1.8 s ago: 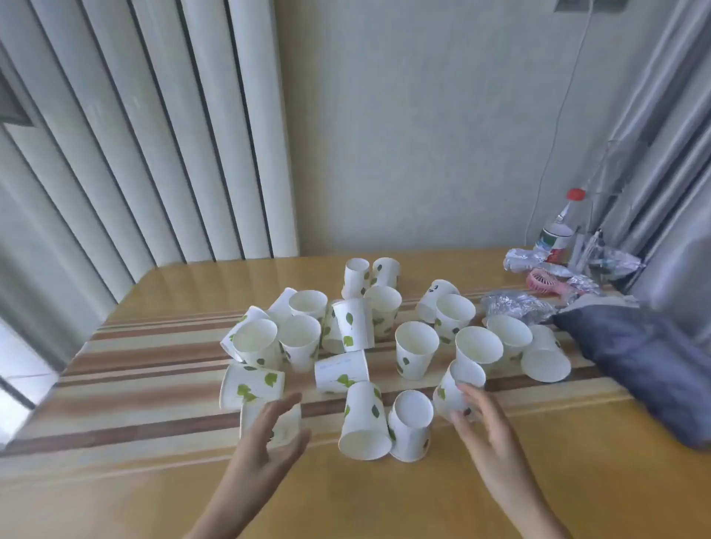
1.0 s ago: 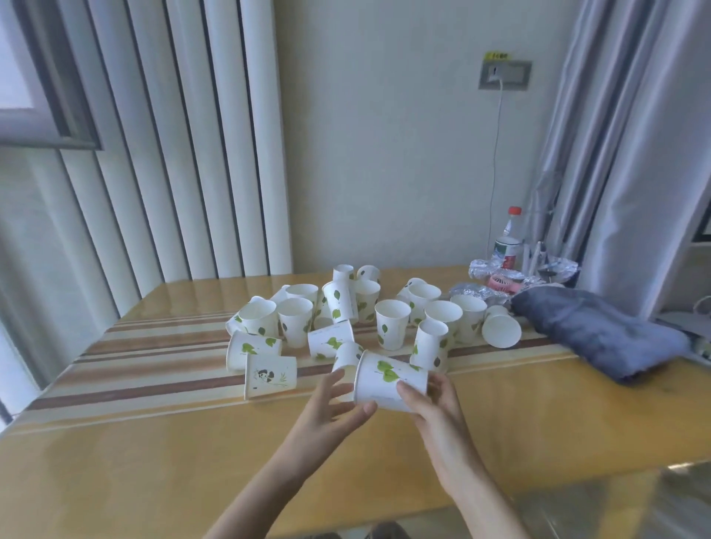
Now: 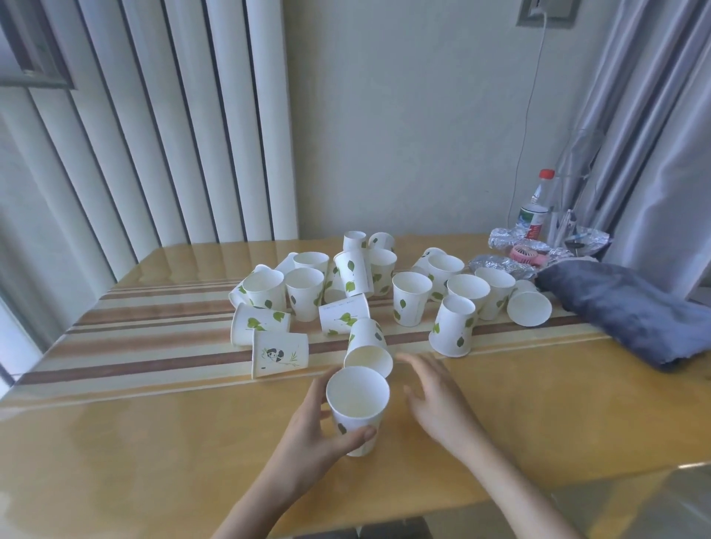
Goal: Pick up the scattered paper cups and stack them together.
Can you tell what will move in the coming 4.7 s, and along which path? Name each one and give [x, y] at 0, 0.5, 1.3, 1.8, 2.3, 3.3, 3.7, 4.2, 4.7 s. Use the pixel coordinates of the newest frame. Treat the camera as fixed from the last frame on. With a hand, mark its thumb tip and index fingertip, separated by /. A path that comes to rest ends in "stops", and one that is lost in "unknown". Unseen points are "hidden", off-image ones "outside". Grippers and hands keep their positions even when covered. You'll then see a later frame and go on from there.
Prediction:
white paper cup with green leaves: [358, 410] [353, 406] [349, 428] stops
white paper cup with green leaves: [368, 346] [376, 339] [350, 384] [350, 388] hidden hidden hidden hidden hidden
white paper cup with panda print: [280, 353] [280, 353] [280, 353] [284, 325] [363, 364] [349, 394] hidden hidden hidden
white paper cup with green leaves: [453, 326] [453, 326] [453, 326] [453, 326] [449, 324] [345, 327] [360, 372] [349, 383] [349, 383]
left hand: [376, 432]/[352, 370] [375, 440]/[352, 375] [277, 337]/[259, 371] [286, 324]/[285, 321] [388, 383]/[363, 311] [345, 328]/[337, 310] [363, 394]/[345, 350] [346, 331]/[332, 299] [352, 326]/[353, 285]
right hand: [412, 386]/[391, 348] [376, 357]/[377, 312] [339, 399]/[350, 343] [430, 335]/[436, 319] [441, 312]/[474, 299] [362, 373]/[355, 335] [398, 379]/[391, 350] [405, 315]/[426, 297] [395, 292]/[423, 278]

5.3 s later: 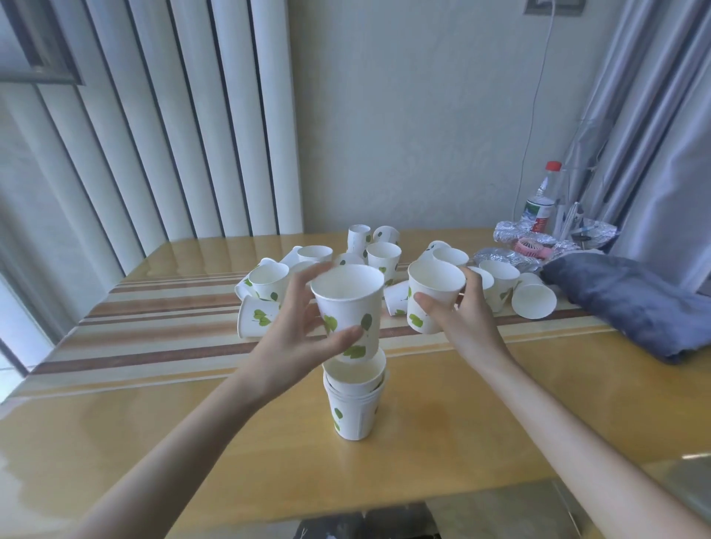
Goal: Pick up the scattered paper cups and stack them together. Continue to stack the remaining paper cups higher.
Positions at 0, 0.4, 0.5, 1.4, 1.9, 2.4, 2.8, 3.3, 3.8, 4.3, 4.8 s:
white paper cup with green leaves: [350, 310] [353, 362] [355, 359] hidden hidden hidden hidden hidden hidden hidden hidden
white paper cup with green leaves: [432, 296] [428, 290] [416, 288] [357, 360] [357, 360] [357, 360] hidden hidden hidden hidden hidden
white paper cup with green leaves: [259, 318] [259, 318] [259, 318] [259, 318] [273, 313] [315, 275] [358, 333] [355, 355] hidden hidden hidden
white paper cup with green leaves: [397, 298] [397, 298] [397, 298] [397, 298] [397, 285] [395, 282] [423, 282] [373, 303] [353, 353] stops
left hand: [364, 335]/[340, 266] [373, 393]/[354, 328] [373, 399]/[355, 331] [262, 314]/[243, 325] [282, 299]/[249, 323] [325, 290]/[293, 244] [366, 366]/[342, 300] [364, 398]/[343, 331] [287, 350]/[280, 327] [293, 297]/[261, 276] [295, 287]/[265, 266]
right hand: [418, 293]/[446, 263] [414, 290]/[452, 246] [399, 292]/[433, 244] [409, 293]/[412, 299] [407, 275]/[425, 295] [395, 279]/[412, 275] [416, 281]/[439, 255] [368, 317]/[374, 247] [352, 356]/[349, 320] [329, 301]/[348, 277] [308, 294]/[330, 274]

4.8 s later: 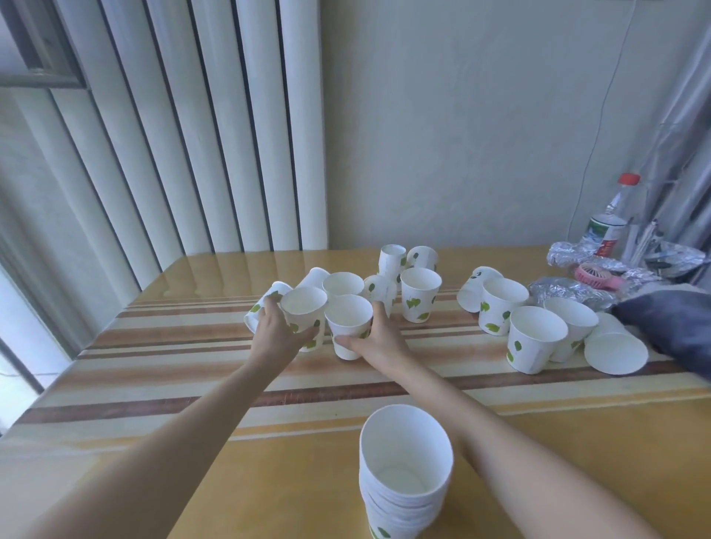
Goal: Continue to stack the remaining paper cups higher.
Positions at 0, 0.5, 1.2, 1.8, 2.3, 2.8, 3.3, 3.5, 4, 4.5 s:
white paper cup with green leaves: [304, 317] [379, 347] [407, 445] hidden hidden hidden hidden hidden hidden hidden
white paper cup with green leaves: [349, 326] [454, 334] [476, 381] [403, 437] [398, 441] [398, 441] [398, 441] [398, 441] hidden hidden
white paper cup with green leaves: [419, 295] [419, 295] [419, 295] [419, 295] [419, 295] [423, 288] [426, 278] [425, 282] [412, 419] hidden
white paper cup with green leaves: [534, 339] [534, 339] [534, 339] [534, 339] [534, 339] [533, 333] [522, 329] [513, 321] [518, 317] [426, 408]
left hand: [320, 326]/[286, 298] [405, 383]/[370, 308] outside/[409, 400] [329, 474]/[329, 431] [412, 331]/[402, 304] [443, 295]/[409, 256] [444, 278]/[412, 239] [444, 283]/[408, 225] [436, 467]/[419, 340] outside/[364, 370]
right hand: [335, 335]/[361, 308] [432, 341]/[457, 304] [462, 399]/[470, 326] [413, 442]/[400, 382] [528, 365]/[564, 359] [509, 337]/[550, 341] [499, 335]/[535, 326] [493, 332]/[524, 313] [492, 333]/[521, 294] [413, 435]/[411, 362]

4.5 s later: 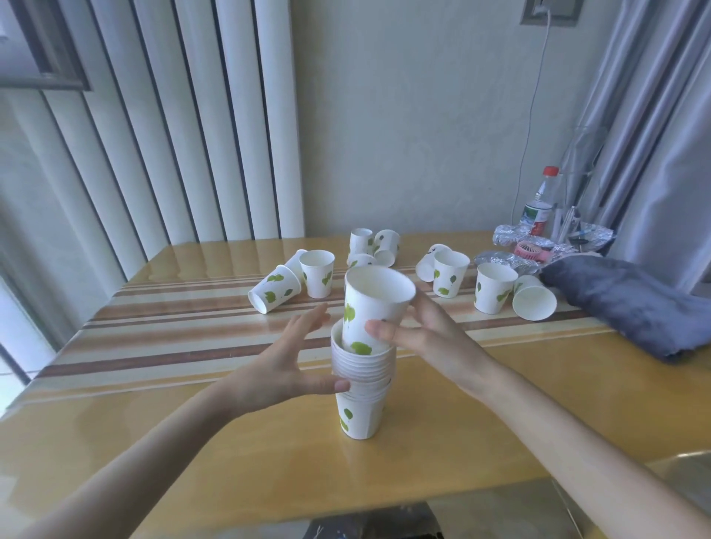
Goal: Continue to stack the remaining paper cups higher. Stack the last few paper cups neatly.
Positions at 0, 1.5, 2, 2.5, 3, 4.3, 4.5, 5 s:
white paper cup with green leaves: [374, 310] [365, 341] [365, 341] hidden hidden hidden hidden hidden
white paper cup with green leaves: [274, 289] [263, 283] [338, 266] [362, 303] [363, 332] hidden hidden hidden
white paper cup with green leaves: [361, 262] [386, 278] [402, 274] [415, 269] [399, 261] [338, 273] stops
white paper cup with green leaves: [318, 273] [318, 273] [318, 273] [318, 273] [318, 273] [318, 273] [318, 273] [312, 260]
left hand: [352, 386]/[334, 301] [272, 296]/[249, 277] [349, 287]/[349, 249] [382, 333]/[368, 265] [369, 393]/[355, 315] [290, 306]/[295, 287] [279, 280]/[279, 273] [253, 248]/[236, 238]
right hand: [364, 322]/[364, 283] [380, 266]/[399, 259] [393, 262]/[419, 234] [405, 260]/[432, 229] [402, 268]/[408, 213] [339, 278]/[341, 266] [308, 276]/[334, 244] [303, 259]/[317, 238]

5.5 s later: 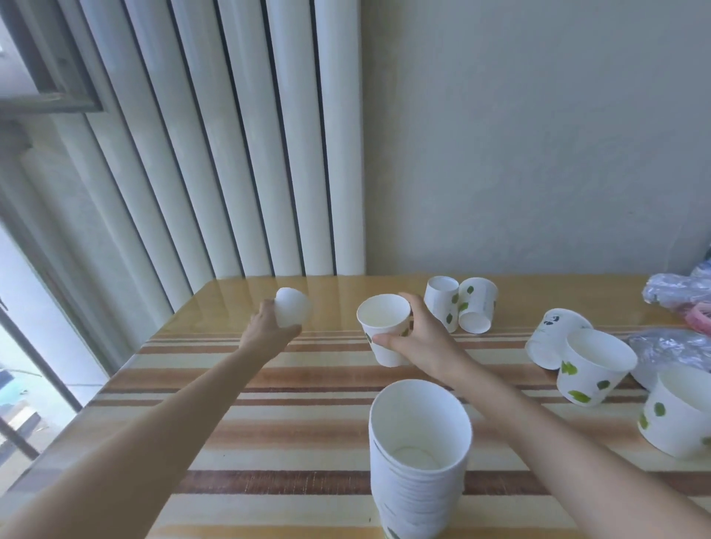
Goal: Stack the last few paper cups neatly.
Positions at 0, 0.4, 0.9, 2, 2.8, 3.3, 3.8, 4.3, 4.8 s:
plain white paper cup: [291, 308] [319, 288] [322, 339] [416, 408] [416, 408] [416, 408] [416, 408] hidden hidden
white paper cup with green leaves: [386, 329] [475, 306] [419, 411] hidden hidden hidden hidden hidden hidden
white paper cup with green leaves: [441, 302] [441, 302] [441, 302] [441, 302] [440, 301] [425, 266] [302, 303] [319, 298] [421, 353]
white paper cup with green leaves: [477, 304] [477, 304] [477, 304] [477, 304] [476, 302] [502, 285] [448, 340] [416, 401] hidden
left hand: [300, 327]/[273, 303] [336, 311]/[308, 257] [366, 390]/[281, 243] [399, 339]/[393, 318] [456, 307]/[425, 283] [431, 260]/[406, 280] [331, 324]/[320, 329] [349, 309]/[350, 280] [466, 397]/[404, 319]
right hand: [372, 334]/[392, 291] [468, 302]/[491, 250] [402, 453]/[419, 350] [513, 341]/[511, 340] [466, 295]/[483, 297] [493, 289]/[511, 283] [442, 377]/[469, 243] [443, 401]/[430, 340] [576, 428]/[550, 386]

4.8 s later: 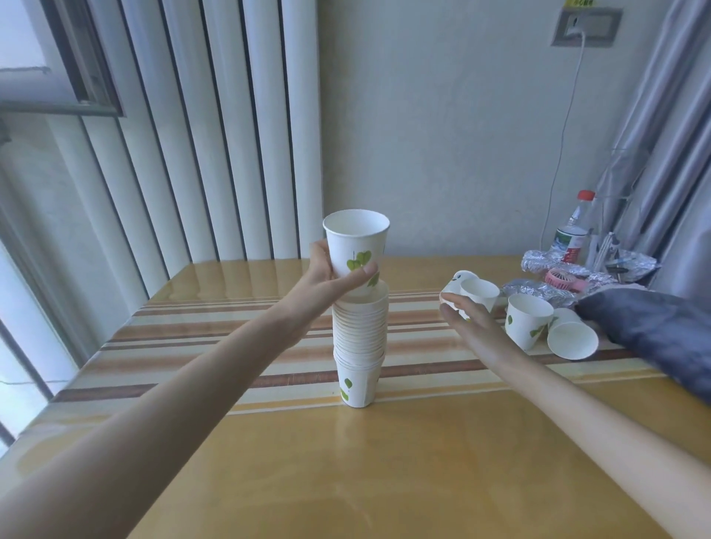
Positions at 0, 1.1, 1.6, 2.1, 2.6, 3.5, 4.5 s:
white paper cup with green leaves: [358, 385] [351, 333] stops
white paper cup with green leaves: [479, 297] [479, 297] [479, 297] [479, 297] [479, 297] [339, 221] hidden
white paper cup with green leaves: [527, 320] [527, 320] [527, 320] [527, 320] [522, 317] [406, 218] [359, 234]
left hand: [378, 268]/[350, 245] [360, 325]/[348, 288] [351, 354]/[329, 341] [476, 320]/[447, 294] [501, 301]/[460, 286] [355, 215]/[317, 191] [351, 288]/[323, 261]
right hand: [441, 302]/[433, 290] [358, 306]/[365, 281] [408, 331]/[413, 312] [515, 314]/[551, 287] [510, 309]/[547, 284] [394, 199]/[440, 167] [346, 226]/[370, 201]

